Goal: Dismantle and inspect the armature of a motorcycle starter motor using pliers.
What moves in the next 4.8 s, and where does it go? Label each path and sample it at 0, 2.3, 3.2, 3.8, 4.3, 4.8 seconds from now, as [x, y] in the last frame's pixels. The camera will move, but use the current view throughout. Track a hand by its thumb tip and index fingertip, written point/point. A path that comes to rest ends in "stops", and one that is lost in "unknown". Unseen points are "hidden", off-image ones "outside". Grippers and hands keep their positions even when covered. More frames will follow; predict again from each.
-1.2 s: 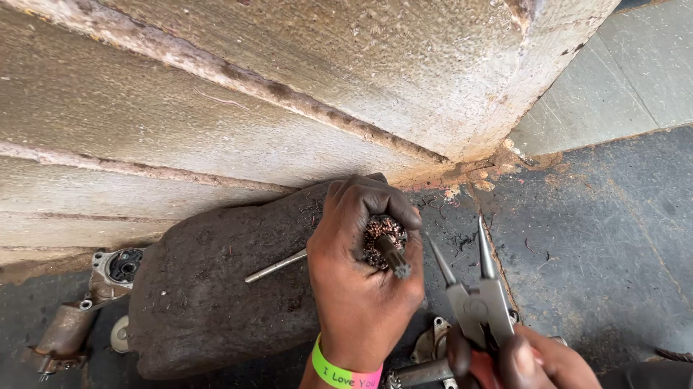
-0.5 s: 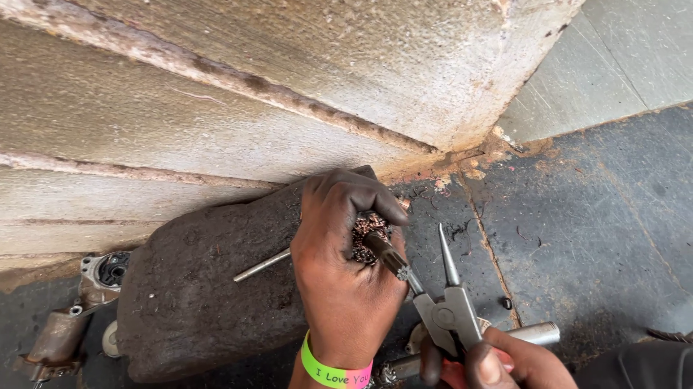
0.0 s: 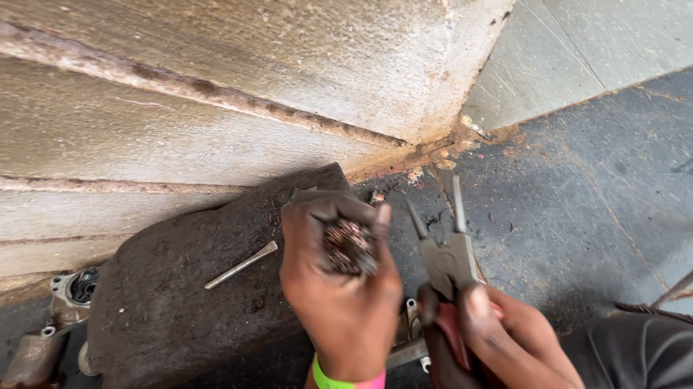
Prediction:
starter motor armature with copper windings: [349, 246] [302, 258] [346, 250] [365, 255] [352, 248] [354, 260]
red-handled round-nose pliers: [449, 265] [439, 345] [481, 264] [422, 214] [418, 236] [472, 315]
left hand: [384, 216]/[371, 215] [268, 315]/[347, 252] [292, 232]/[354, 210] [288, 219]/[388, 229] [337, 216]/[360, 232] [324, 204]/[401, 239]
right hand: [473, 293]/[453, 306] [454, 339]/[441, 339] [454, 322]/[457, 290] [379, 275]/[394, 235] [402, 272]/[430, 282] [494, 332]/[477, 324]

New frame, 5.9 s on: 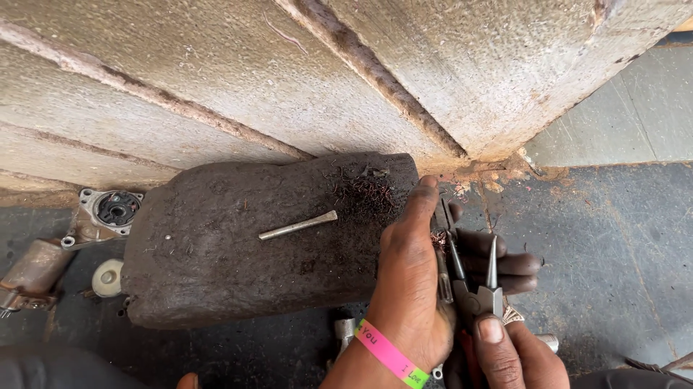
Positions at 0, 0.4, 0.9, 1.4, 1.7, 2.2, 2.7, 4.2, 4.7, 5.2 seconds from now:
starter motor armature with copper windings: [441, 236] [432, 228] [435, 233] [434, 236] [435, 236] [434, 232] [427, 227] [440, 231] [483, 264] [504, 285]
red-handled round-nose pliers: [478, 304] [475, 305] [476, 309] [477, 309] [474, 311] [470, 305] [466, 304] [612, 260] [634, 336] [605, 316]
left hand: [420, 181]/[482, 240] [404, 182]/[457, 207] [407, 177]/[468, 240] [409, 184]/[463, 236] [417, 184]/[456, 221] [406, 184]/[457, 210] [394, 179]/[449, 214] [425, 162]/[475, 196] [487, 206]/[498, 257] [520, 227]/[497, 276]
right hand: [493, 323]/[476, 324] [488, 323]/[477, 336] [488, 329]/[481, 329] [489, 322]/[472, 312] [485, 322]/[471, 320] [484, 322]/[474, 335] [479, 323]/[476, 314] [652, 273]/[586, 290] [502, 319]/[540, 301] [530, 283]/[536, 273]

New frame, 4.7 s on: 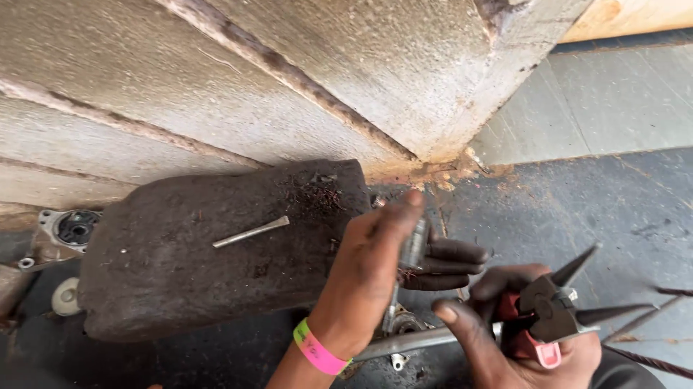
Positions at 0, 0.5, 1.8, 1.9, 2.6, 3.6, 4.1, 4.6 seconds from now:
starter motor armature with copper windings: [410, 254] [434, 273] [424, 274] [424, 273] [431, 269] [389, 239] stops
red-handled round-nose pliers: [547, 310] [521, 294] [489, 261] [483, 265] [490, 247] [437, 301] stops
left hand: [409, 200]/[425, 247] [443, 218]/[431, 266] [429, 222]/[436, 266] [432, 222]/[437, 266] [439, 222]/[440, 272] [370, 187]/[401, 212] [370, 187]/[403, 210] [372, 186]/[408, 207]
right hand: [439, 305]/[471, 285] [459, 269]/[464, 260] [444, 267]/[456, 262] [444, 263]/[453, 264] [456, 250]/[460, 253] [441, 315]/[433, 336] [441, 320]/[442, 346] [444, 316]/[440, 330]

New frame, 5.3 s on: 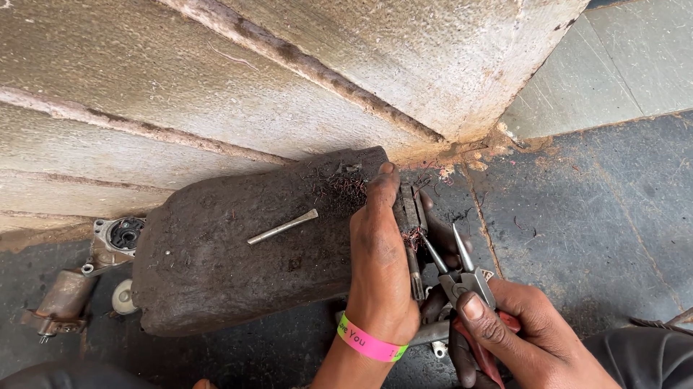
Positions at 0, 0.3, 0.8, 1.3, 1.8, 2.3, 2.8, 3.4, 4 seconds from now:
starter motor armature with copper windings: [410, 227] [411, 227] [413, 230] [411, 228] [411, 231] [401, 224] [400, 228] [394, 230] [403, 233]
red-handled round-nose pliers: [467, 290] [464, 291] [459, 292] [454, 290] [456, 290] [448, 288] [442, 291] [456, 277] [442, 301]
left hand: [382, 174]/[423, 192] [382, 175]/[424, 201] [389, 178]/[425, 206] [383, 188]/[417, 211] [380, 192]/[416, 216] [371, 185]/[405, 207] [377, 184]/[409, 209] [377, 184]/[409, 203] [388, 185]/[416, 210]
right hand: [470, 303]/[469, 332] [462, 307]/[458, 326] [455, 311]/[457, 335] [443, 303]/[448, 326] [437, 299]/[450, 330] [436, 302]/[448, 327] [428, 305]/[455, 343] [451, 303]/[450, 310] [427, 321]/[453, 356]

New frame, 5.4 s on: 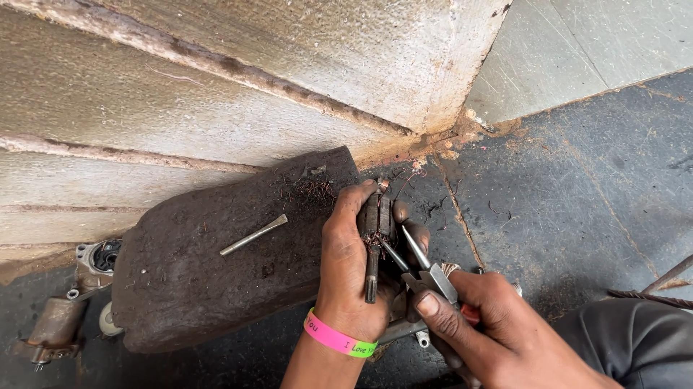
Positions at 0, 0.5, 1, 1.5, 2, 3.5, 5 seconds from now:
starter motor armature with copper windings: [376, 229] [379, 229] [402, 238] [432, 256] [436, 249] [392, 229] [385, 228]
red-handled round-nose pliers: [430, 284] [432, 284] [568, 185] [540, 306] [496, 281] [488, 250] [429, 282]
left hand: [363, 182]/[382, 199] [371, 180]/[402, 215] [378, 185]/[416, 218] [412, 202]/[442, 244] [430, 192]/[423, 246] [372, 176]/[411, 203] [349, 192]/[386, 218]
right hand: [420, 308]/[440, 334] [439, 295]/[434, 333] [547, 198]/[541, 218] [445, 293]/[461, 277] [457, 258]/[459, 247] [500, 281]/[475, 262] [425, 283]/[418, 295]

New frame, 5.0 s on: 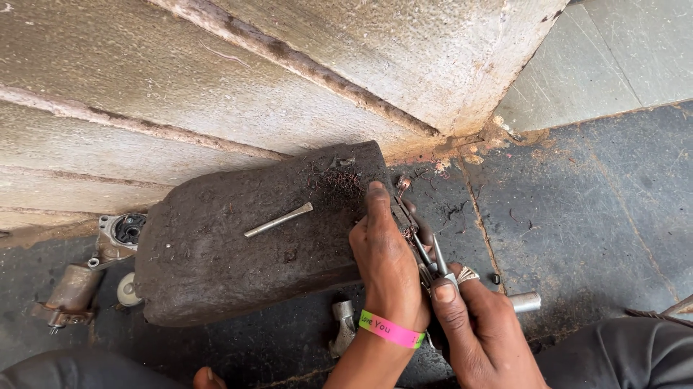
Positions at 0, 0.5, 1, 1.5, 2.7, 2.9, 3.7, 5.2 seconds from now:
starter motor armature with copper windings: [406, 227] [400, 228] [391, 224] [397, 221] [376, 222] [383, 222] [386, 224] [379, 211]
red-handled round-nose pliers: [444, 285] [443, 284] [444, 280] [444, 280] [437, 279] [441, 276] [442, 291] [450, 314]
left hand: [373, 187]/[407, 217] [369, 191]/[409, 215] [352, 182]/[392, 203] [365, 176]/[399, 202] [348, 191]/[384, 208] [355, 186]/[391, 203] [355, 174]/[396, 203] [343, 156]/[407, 194]
right hand: [441, 286]/[431, 297] [437, 285]/[432, 254] [442, 279]/[431, 274] [439, 283]/[430, 286] [442, 282]/[442, 262] [441, 278]/[433, 260] [440, 304]/[430, 283] [439, 344]/[426, 307]

